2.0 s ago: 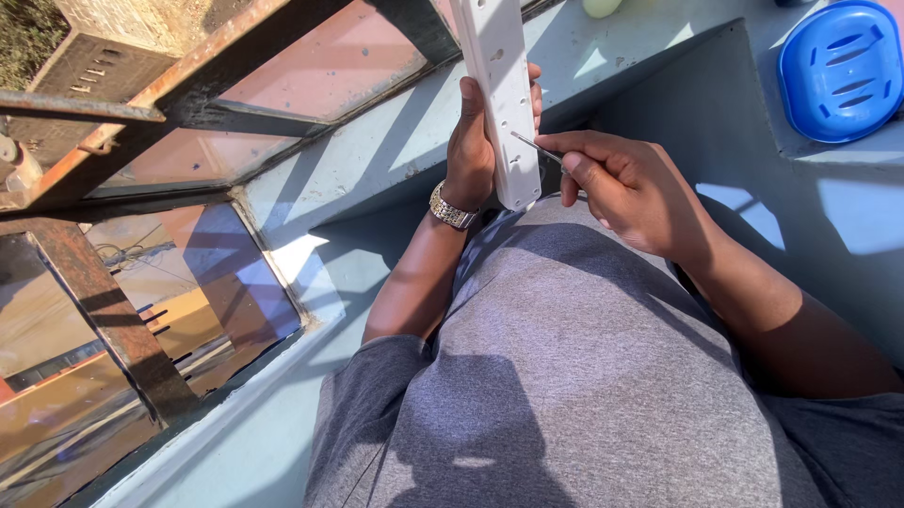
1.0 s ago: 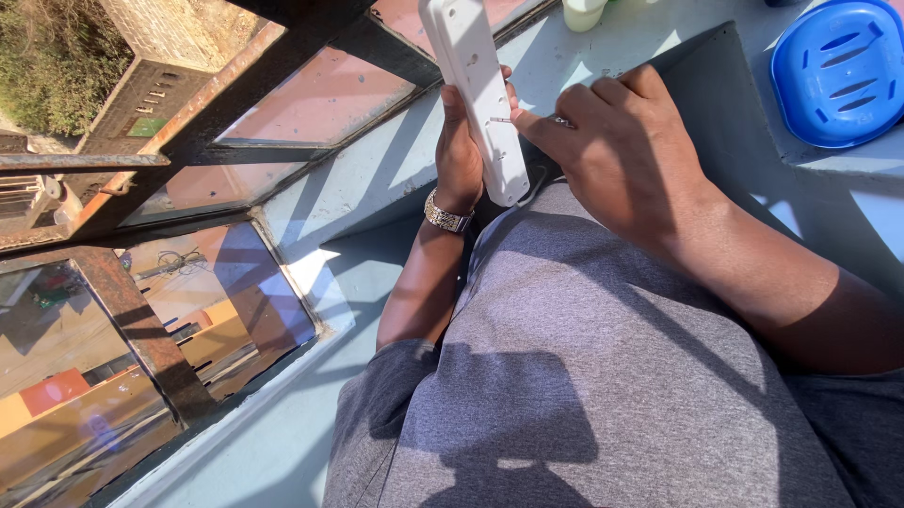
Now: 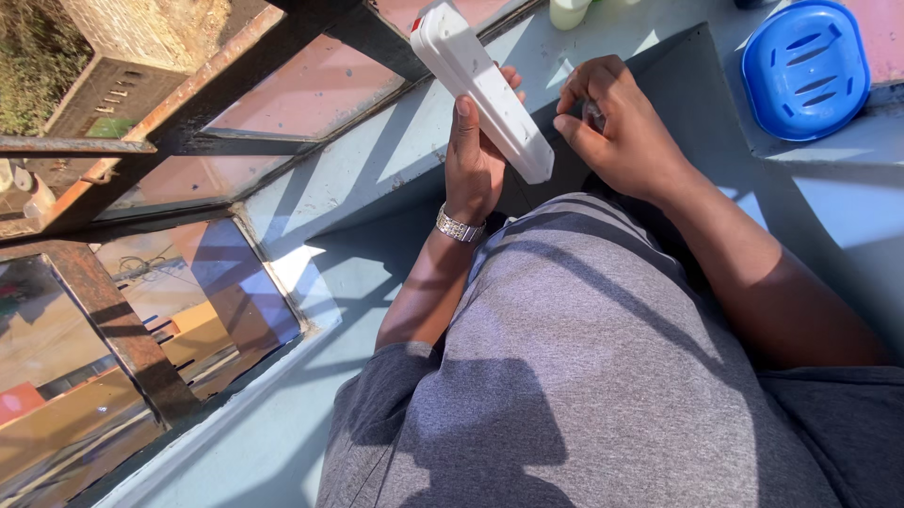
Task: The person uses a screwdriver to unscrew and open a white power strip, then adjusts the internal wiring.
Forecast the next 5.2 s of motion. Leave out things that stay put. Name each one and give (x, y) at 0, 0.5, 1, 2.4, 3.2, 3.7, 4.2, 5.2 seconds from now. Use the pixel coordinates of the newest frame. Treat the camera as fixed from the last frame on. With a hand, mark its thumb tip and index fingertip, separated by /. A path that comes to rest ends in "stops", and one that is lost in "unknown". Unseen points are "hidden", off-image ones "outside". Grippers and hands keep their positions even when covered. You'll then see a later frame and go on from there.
white power strip: (483, 93) (521, 112) (512, 105) (487, 110) (428, 162) (377, 196) (351, 218) (357, 198)
small screwdriver: (590, 113) (571, 115) (567, 108) (555, 123) (531, 173) (502, 220) (467, 230) (439, 225)
left hand: (458, 107)/(493, 70) (508, 124)/(510, 97) (508, 123)/(497, 95) (495, 139)/(495, 112) (400, 180)/(445, 129) (360, 220)/(384, 161) (346, 252)/(361, 187) (351, 222)/(368, 177)
right hand: (551, 124)/(564, 104) (536, 151)/(544, 118) (528, 140)/(539, 96) (515, 157)/(530, 122) (544, 190)/(527, 175) (505, 227)/(498, 211) (469, 231)/(461, 226) (452, 224)/(436, 219)

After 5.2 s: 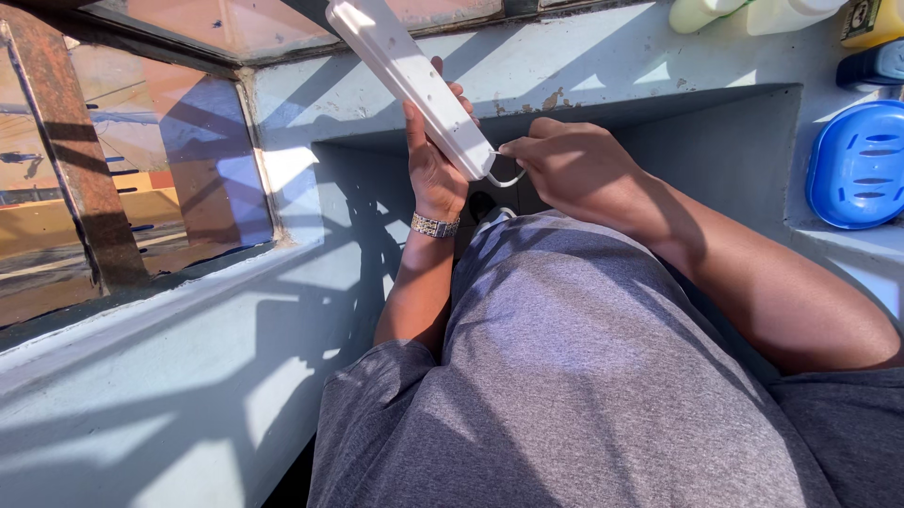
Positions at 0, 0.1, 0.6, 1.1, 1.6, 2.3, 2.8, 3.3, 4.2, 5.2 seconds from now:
white power strip: (415, 85) (418, 88) (413, 106) (375, 122) (372, 125) (387, 109) (394, 107) (384, 106) (389, 97) (379, 107)
small screwdriver: (508, 155) (517, 163) (505, 171) (501, 174) (496, 197) (490, 182) (479, 180) stops
left hand: (403, 109)/(432, 66) (411, 119)/(433, 70) (408, 155)/(445, 102) (364, 156)/(414, 102) (362, 160)/(416, 111) (395, 154)/(429, 103) (398, 151)/(438, 106) (386, 150)/(430, 105) (393, 144)/(432, 102) (382, 149)/(416, 107)
right hand: (525, 160)/(506, 147) (518, 159)/(502, 148) (510, 169)/(507, 167) (521, 184)/(509, 168) (500, 199)/(479, 186) (497, 180)/(478, 169) (506, 193)/(482, 179) (503, 192)/(474, 172) (490, 181)/(478, 176) (492, 184)/(502, 182)

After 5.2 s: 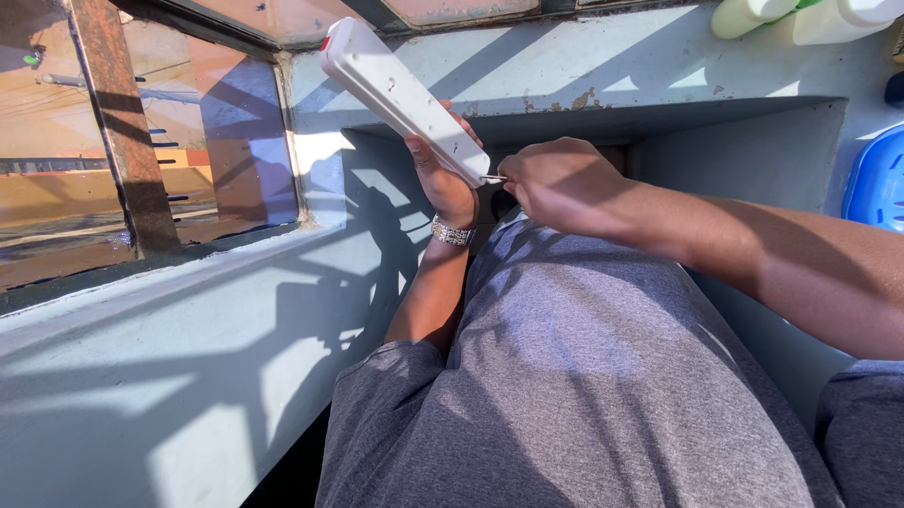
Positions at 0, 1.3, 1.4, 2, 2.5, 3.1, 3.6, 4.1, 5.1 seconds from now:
white power strip: (407, 103) (405, 113) (412, 104) (430, 96) (425, 96) (419, 98) (401, 104) (402, 103) (416, 91)
small screwdriver: (499, 179) (536, 189) (521, 176) (513, 175) (506, 174) (535, 182) (514, 201) (516, 196) (514, 170)
left hand: (407, 145)/(443, 106) (402, 157)/(451, 106) (411, 148)/(457, 103) (412, 130)/(467, 104) (415, 143)/(466, 102) (396, 129)/(457, 89) (386, 139)/(448, 89) (399, 147)/(447, 87) (404, 129)/(451, 82)
right hand: (512, 188)/(521, 187) (528, 182)/(503, 171) (525, 180)/(500, 170) (515, 183)/(511, 172) (518, 177)/(498, 164) (539, 188)/(516, 166) (513, 212)/(507, 196) (514, 193)/(504, 189) (531, 188)/(498, 168)

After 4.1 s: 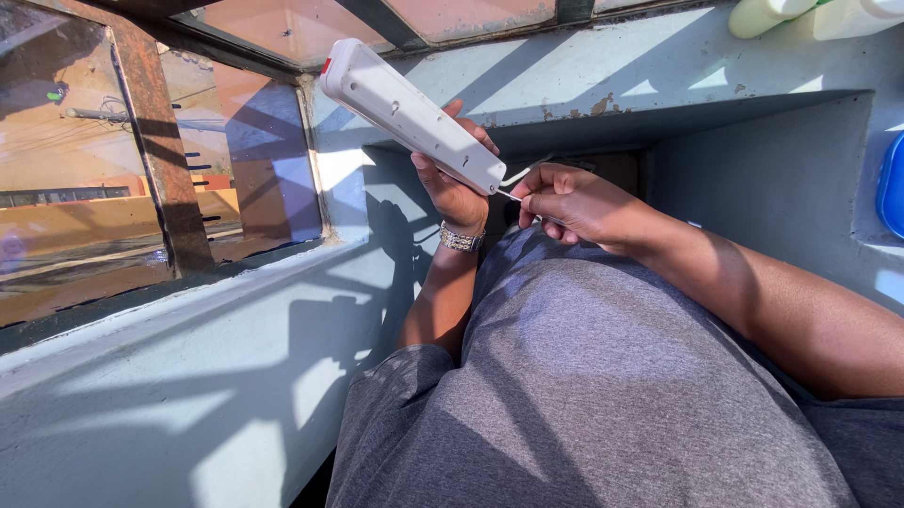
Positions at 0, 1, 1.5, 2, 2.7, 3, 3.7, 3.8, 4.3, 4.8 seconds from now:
white power strip: (412, 119) (425, 108) (432, 146) (388, 119) (410, 113) (418, 109) (426, 97) (433, 92) (449, 95) (414, 100)
small screwdriver: (525, 203) (523, 177) (576, 159) (539, 200) (533, 190) (528, 186) (519, 176) (521, 175) (525, 172) (511, 175)
left hand: (411, 160)/(455, 102) (415, 143)/(458, 97) (418, 181)/(434, 117) (388, 168)/(421, 101) (413, 168)/(438, 105) (414, 162)/(441, 105) (428, 159)/(471, 128) (431, 155)/(472, 125) (435, 135)/(480, 122) (423, 161)/(460, 128)
right hand: (524, 201)/(513, 197) (541, 194)/(508, 177) (583, 162)/(558, 153) (544, 213)/(512, 187) (525, 200)/(494, 176) (553, 193)/(499, 175) (521, 179)/(497, 174) (541, 180)/(512, 171) (540, 184)/(499, 172) (521, 182)/(498, 170)

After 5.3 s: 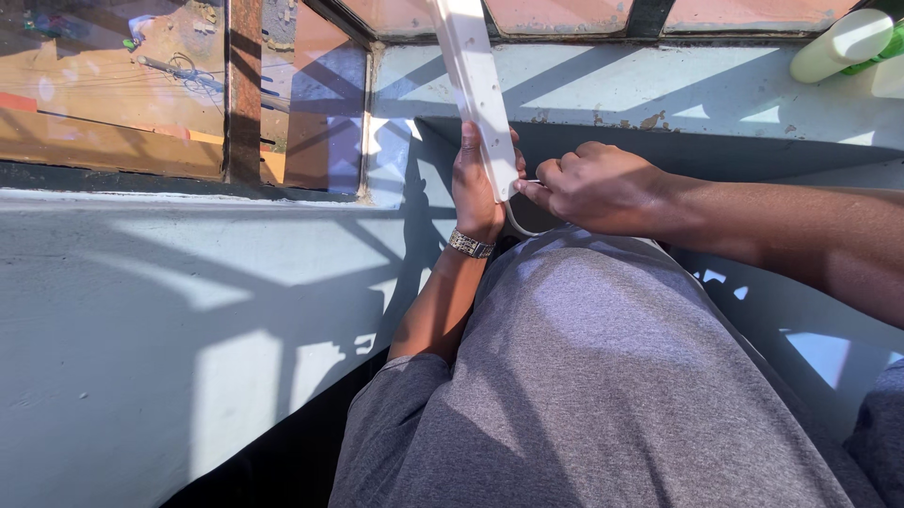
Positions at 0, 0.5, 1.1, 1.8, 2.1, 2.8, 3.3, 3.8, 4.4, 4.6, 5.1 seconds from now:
white power strip: (479, 90) (453, 97) (429, 99) (473, 92) (455, 89) (408, 107) (419, 102) (444, 98) (455, 106) (427, 106) (444, 101)
small screwdriver: (534, 182) (529, 195) (554, 139) (549, 132) (533, 143) (530, 188) (521, 186) stops
left hand: (461, 128)/(503, 130) (451, 159)/(492, 143) (430, 141)/(464, 113) (487, 127)/(506, 97) (445, 130)/(489, 89) (400, 148)/(453, 99) (419, 159)/(461, 103) (428, 146)/(473, 107) (433, 136)/(486, 118) (420, 153)/(465, 113) (429, 142)/(477, 114)
right hand: (552, 199)/(516, 177) (533, 190)/(517, 196) (567, 149)/(564, 136) (520, 167)/(534, 129) (504, 175)/(512, 121) (536, 196)/(502, 169) (529, 192)/(504, 177) (530, 189)/(510, 174) (519, 187)/(496, 172) (529, 189)/(509, 183) (551, 194)/(511, 181)

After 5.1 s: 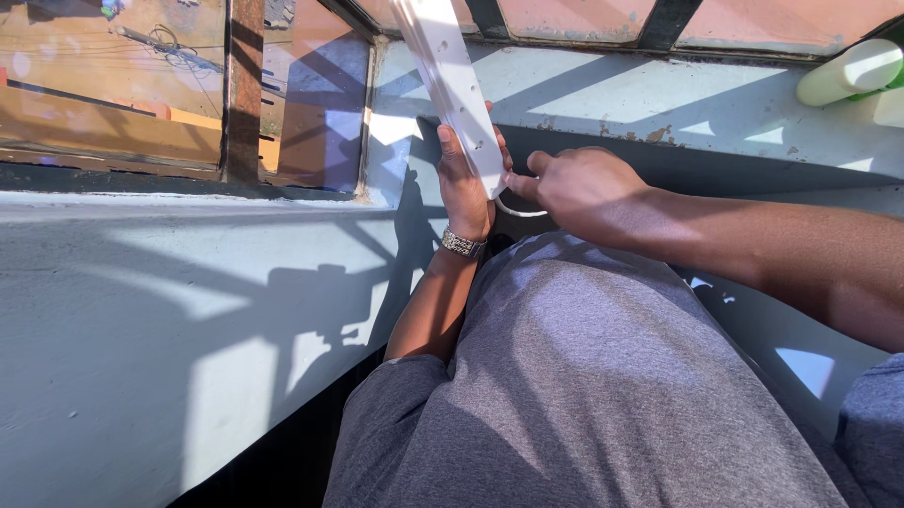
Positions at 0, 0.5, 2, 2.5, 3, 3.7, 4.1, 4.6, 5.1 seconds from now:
white power strip: (455, 87) (449, 87) (470, 94) (419, 95) (409, 92) (444, 87) (419, 94) (414, 94) (446, 71)
small screwdriver: (524, 179) (525, 180) (539, 153) (534, 190) (522, 194) (521, 189) (520, 186) (531, 198) (509, 175)
left hand: (436, 130)/(487, 104) (446, 146)/(493, 120) (460, 136)/(506, 110) (403, 135)/(459, 96) (407, 147)/(455, 98) (439, 141)/(481, 105) (414, 141)/(461, 104) (419, 151)/(456, 101) (440, 123)/(481, 95)
right hand: (555, 195)/(514, 177) (528, 181)/(510, 179) (507, 181)/(524, 148) (534, 204)/(517, 165) (517, 202)/(501, 179) (527, 198)/(505, 183) (517, 196)/(490, 169) (520, 182)/(497, 177) (527, 192)/(512, 175)

